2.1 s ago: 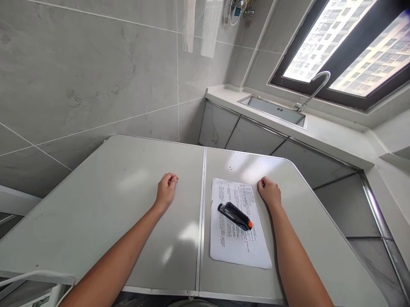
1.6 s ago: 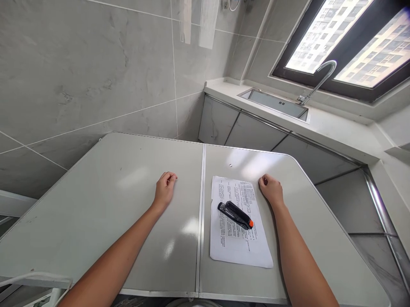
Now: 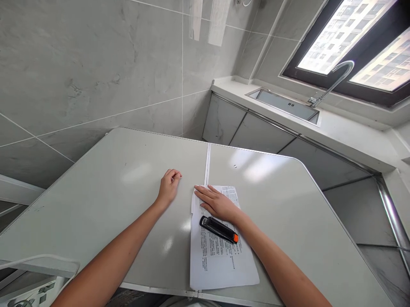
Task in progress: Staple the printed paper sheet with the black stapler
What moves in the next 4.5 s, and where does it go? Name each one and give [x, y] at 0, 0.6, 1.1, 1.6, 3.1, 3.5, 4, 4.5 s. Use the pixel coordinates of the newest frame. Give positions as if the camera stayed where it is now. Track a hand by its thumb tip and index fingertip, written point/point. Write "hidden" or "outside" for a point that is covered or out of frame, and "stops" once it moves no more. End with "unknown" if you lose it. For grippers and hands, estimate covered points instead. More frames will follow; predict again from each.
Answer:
black stapler with orange button: [219, 229] [181, 225] [167, 222] [167, 222] [163, 222] [167, 212] [180, 184] [179, 190]
printed paper sheet: [220, 237] [181, 232] [168, 231] stops
small staple fragment: [234, 165] [234, 165] [234, 165] [236, 166] [179, 164] stops
left hand: [179, 174]/[181, 179] [151, 165]/[148, 173] [145, 164]/[141, 173] [138, 168]/[138, 175] [160, 167]/[154, 173] [163, 168]/[157, 174] [165, 165]/[163, 170] [168, 165]/[166, 171]
right hand: [203, 205]/[193, 193] [171, 199]/[165, 188] [184, 181]/[181, 177] [235, 167]/[237, 166] [165, 217]/[169, 207] [171, 218]/[164, 207] [182, 188]/[177, 181] [199, 186]/[201, 187]

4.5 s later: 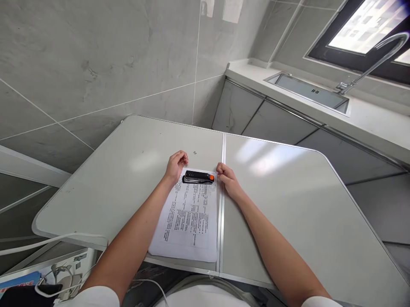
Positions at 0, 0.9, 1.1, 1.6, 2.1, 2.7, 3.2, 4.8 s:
black stapler with orange button: [198, 177] [198, 177] [197, 177] [197, 177] [184, 171] [201, 177] [204, 181] [204, 181]
left hand: [186, 152]/[184, 159] [172, 145]/[180, 157] [173, 145]/[179, 157] [171, 146]/[176, 155] [160, 147]/[174, 144] [152, 148]/[163, 144] [155, 147]/[165, 145] outside
right hand: [218, 175]/[220, 175] [211, 176]/[225, 177] [210, 177]/[224, 177] [200, 182]/[200, 172] [188, 178]/[177, 178] [201, 182]/[203, 177] [204, 158]/[200, 153] [197, 214]/[195, 219]

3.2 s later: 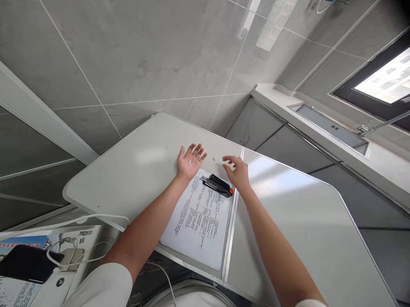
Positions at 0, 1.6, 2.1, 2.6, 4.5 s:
left hand: [183, 146]/[193, 146] outside outside unknown
right hand: [225, 167]/[222, 161] [217, 217]/[216, 221] [218, 217]/[218, 218] [214, 219]/[214, 219] [212, 216]/[214, 216]

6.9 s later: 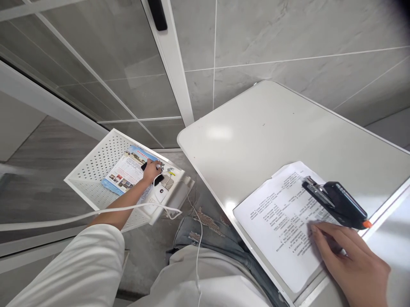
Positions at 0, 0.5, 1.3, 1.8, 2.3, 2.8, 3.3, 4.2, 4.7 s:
black stapler with orange button: [338, 203] [338, 203] [338, 203] [338, 203] [338, 203] [344, 197] [336, 196] [358, 206] [407, 228]
printed paper sheet: [285, 222] [285, 222] [285, 222] [285, 222] [285, 222] [285, 222] [285, 222] [285, 222] [351, 254]
right hand: [317, 229]/[315, 229] [317, 229]/[314, 228] [316, 230]/[314, 230] [305, 228]/[298, 215] [328, 229]/[317, 216] [360, 226]/[385, 215] [350, 219]/[356, 205] [382, 232]/[383, 217] outside

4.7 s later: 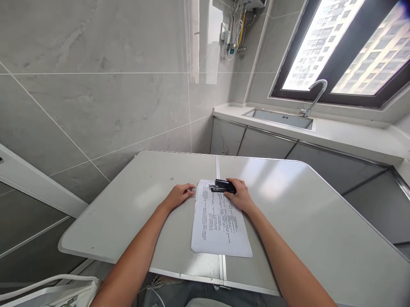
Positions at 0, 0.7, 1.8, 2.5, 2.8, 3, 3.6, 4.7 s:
black stapler with orange button: [224, 187] [218, 198] [219, 198] [219, 196] [218, 196] [216, 199] [215, 201] [218, 198]
short strip of staples: [193, 189] [192, 186] hidden hidden [185, 178] [198, 188] [201, 194] [193, 197]
left hand: [194, 193]/[196, 190] [190, 188]/[194, 185] [172, 179]/[174, 179] [181, 180]/[184, 181] [187, 178]/[188, 179] [198, 191]/[196, 190] [200, 194]/[204, 193] [193, 199]/[195, 197]
right hand: [228, 191]/[226, 182] [222, 201]/[220, 195] [224, 201]/[221, 195] [223, 199]/[221, 192] [221, 200]/[219, 192] [220, 202]/[218, 195] [218, 204]/[217, 197] [222, 201]/[220, 194]

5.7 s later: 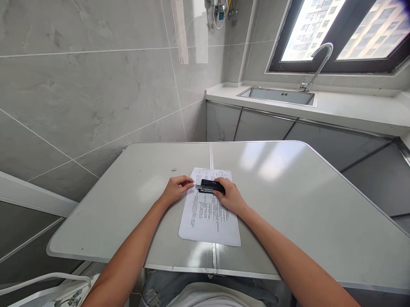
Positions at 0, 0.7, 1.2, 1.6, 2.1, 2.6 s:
black stapler with orange button: [211, 187] [211, 187] [211, 187] [211, 188] [208, 195] [213, 197]
left hand: [194, 185]/[193, 184] [198, 185]/[200, 183] [199, 187]/[200, 186] [193, 188]/[196, 190] [198, 195]/[196, 192] [194, 194]/[197, 190]
right hand: [215, 191]/[213, 183] [216, 191]/[213, 183] [216, 191]/[213, 184] [215, 191]/[213, 184] [210, 198]/[208, 191] [216, 200]/[213, 193]

